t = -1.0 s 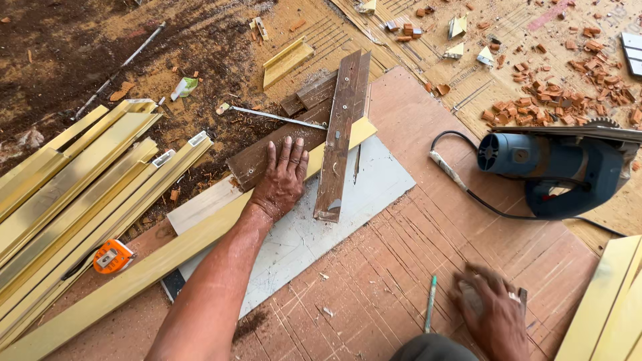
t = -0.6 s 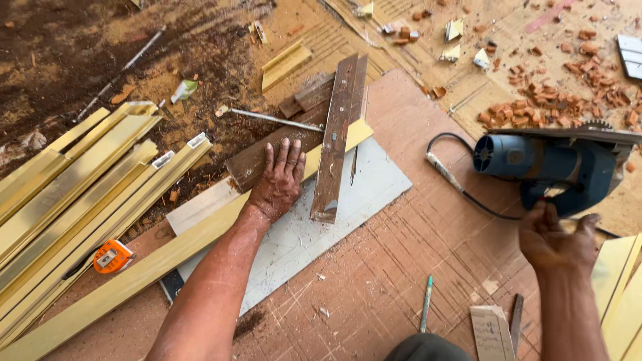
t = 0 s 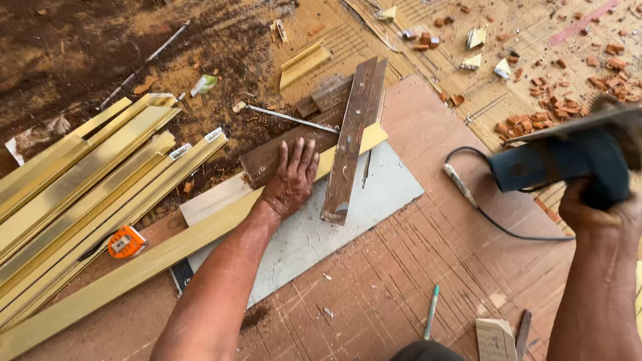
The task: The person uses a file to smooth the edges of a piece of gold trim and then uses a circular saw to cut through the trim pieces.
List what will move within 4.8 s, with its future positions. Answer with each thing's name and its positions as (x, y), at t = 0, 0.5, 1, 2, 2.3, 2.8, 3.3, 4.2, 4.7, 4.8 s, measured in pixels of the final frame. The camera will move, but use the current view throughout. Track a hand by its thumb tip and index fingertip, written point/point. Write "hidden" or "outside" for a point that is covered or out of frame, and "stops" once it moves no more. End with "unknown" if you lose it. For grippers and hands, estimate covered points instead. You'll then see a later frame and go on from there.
blue circular saw: (574, 158) (488, 154) (423, 191) (403, 188) (403, 187) (402, 182) (400, 181) (531, 197) (521, 204) (523, 206)
left hand: (308, 174)/(314, 153) (310, 175)/(316, 153) (312, 176)/(318, 156) (311, 174)/(316, 153) (313, 177)/(316, 153) (311, 174)/(316, 152) (311, 174)/(315, 152) (309, 171)/(316, 153) (295, 193)/(309, 168) (272, 215)/(294, 191)
right hand: (614, 177)/(600, 168) (530, 136)/(524, 128) (442, 163)/(435, 173) (438, 151)/(421, 175) (440, 153)/(421, 175) (439, 146)/(422, 171) (437, 144)/(421, 169) (579, 229)/(562, 227) (545, 233)/(542, 225) (546, 237)/(541, 234)

